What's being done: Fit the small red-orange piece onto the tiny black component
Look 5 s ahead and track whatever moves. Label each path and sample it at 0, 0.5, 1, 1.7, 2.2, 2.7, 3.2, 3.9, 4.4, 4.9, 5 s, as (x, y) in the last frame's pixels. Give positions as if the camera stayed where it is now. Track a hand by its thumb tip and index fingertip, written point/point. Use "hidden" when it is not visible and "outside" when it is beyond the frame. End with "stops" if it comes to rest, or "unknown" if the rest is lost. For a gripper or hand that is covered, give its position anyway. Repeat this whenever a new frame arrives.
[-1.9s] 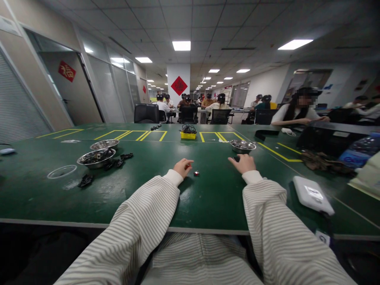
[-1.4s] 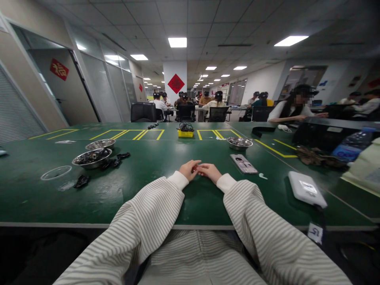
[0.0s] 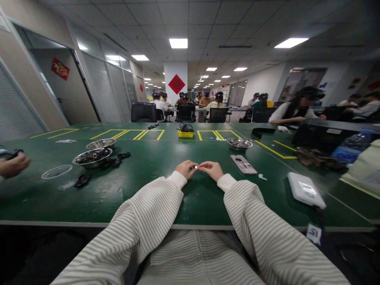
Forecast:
small red-orange piece: (198, 167) hidden hidden hidden hidden (198, 168) (197, 167) hidden hidden (148, 165) (148, 165)
left hand: (196, 169)/(198, 165) (182, 160)/(183, 159) (177, 160)/(177, 155) (159, 157)/(160, 161) (196, 166)/(198, 163) (197, 174)/(196, 171) (195, 168)/(196, 165) (190, 165)/(193, 162) (155, 161)/(151, 159) (190, 171)/(189, 165) (175, 164)/(172, 160)

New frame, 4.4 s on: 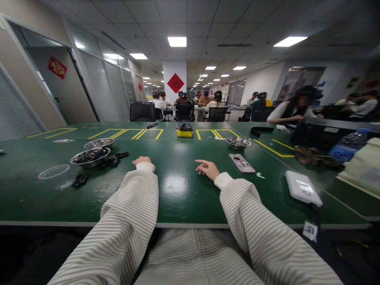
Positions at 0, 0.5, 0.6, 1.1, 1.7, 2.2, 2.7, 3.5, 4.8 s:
small red-orange piece: hidden (145, 164) (145, 164) (175, 162) (197, 166) (196, 168) (195, 168) hidden (194, 169)
left hand: (152, 160)/(149, 159) (188, 170)/(187, 164) (172, 163)/(170, 159) (175, 163)/(174, 162) (195, 173)/(193, 159) (194, 170)/(194, 168) (194, 169)/(194, 167) (165, 159)/(164, 155) (193, 168)/(197, 164)

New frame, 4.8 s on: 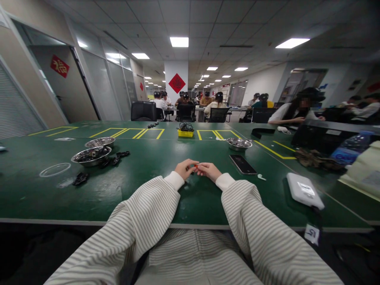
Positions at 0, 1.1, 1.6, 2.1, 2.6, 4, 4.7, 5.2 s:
left hand: (195, 169)/(198, 164) (193, 172)/(197, 167) (195, 171)/(198, 168) (197, 171)/(199, 168) (185, 162)/(188, 158) (177, 161)/(174, 159) (198, 169)/(199, 168) (193, 172)/(194, 169)
right hand: (197, 167)/(195, 168) (197, 170)/(198, 171) (196, 171)/(197, 172) (197, 169)/(197, 172) (202, 159)/(197, 167) (199, 167)/(198, 170) stops

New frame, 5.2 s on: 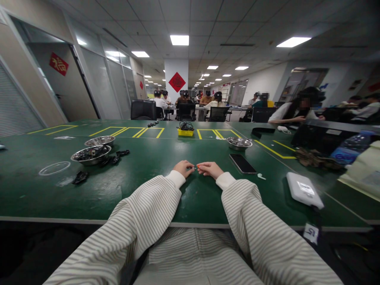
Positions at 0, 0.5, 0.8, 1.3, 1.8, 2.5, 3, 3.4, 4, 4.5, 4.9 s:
small red-orange piece: (198, 166) (197, 166) (198, 165) (198, 166) (197, 167) hidden hidden (156, 163) (186, 163) (192, 166) (197, 169)
left hand: (193, 171)/(194, 168) (195, 168)/(196, 165) (195, 166)/(196, 163) (196, 167)/(197, 164) (196, 169)/(197, 162) (186, 163)/(188, 162) (166, 160)/(166, 157) (191, 171)/(189, 165) (184, 165)/(185, 163) (195, 169)/(197, 162) (193, 172)/(193, 170)

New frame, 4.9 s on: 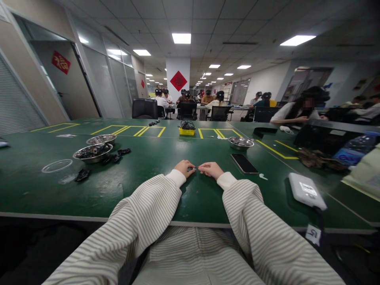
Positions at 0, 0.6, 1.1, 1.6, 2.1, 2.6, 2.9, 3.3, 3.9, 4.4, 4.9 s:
small red-orange piece: (199, 169) (199, 168) (199, 168) (199, 169) (183, 166) (168, 164) (159, 163) hidden hidden hidden (199, 169)
left hand: (194, 171)/(195, 169) (196, 169)/(197, 166) (197, 169)/(198, 166) (197, 170)/(199, 167) (190, 162)/(191, 159) (162, 161)/(160, 158) (190, 171)/(191, 168) (167, 159)/(165, 158) (200, 170)/(200, 167) (199, 173)/(200, 166) (192, 172)/(195, 169)
right hand: (198, 169)/(199, 169) (198, 169)/(199, 170) (199, 169)/(199, 170) (199, 170)/(199, 171) (198, 166)/(195, 165) (200, 167)/(199, 159) (200, 168)/(199, 159) (200, 169)/(198, 162) (199, 167)/(196, 168) (199, 169)/(198, 170) (199, 171)/(199, 172)

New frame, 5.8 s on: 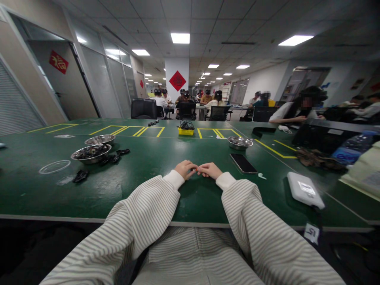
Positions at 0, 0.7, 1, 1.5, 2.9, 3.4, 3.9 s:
small red-orange piece: (198, 169) (167, 165) (154, 163) hidden (196, 168) (196, 167) hidden
left hand: (195, 171)/(197, 168) (158, 161)/(154, 159) (173, 161)/(174, 157) (168, 159)/(165, 158) (190, 171)/(191, 168) (193, 169)/(195, 164) (191, 168)/(194, 166)
right hand: (197, 170)/(197, 172) (199, 166)/(196, 167) (199, 166)/(197, 167) (198, 167)/(196, 168) (197, 170)/(196, 168) (197, 169)/(196, 167) (197, 168)/(196, 164)

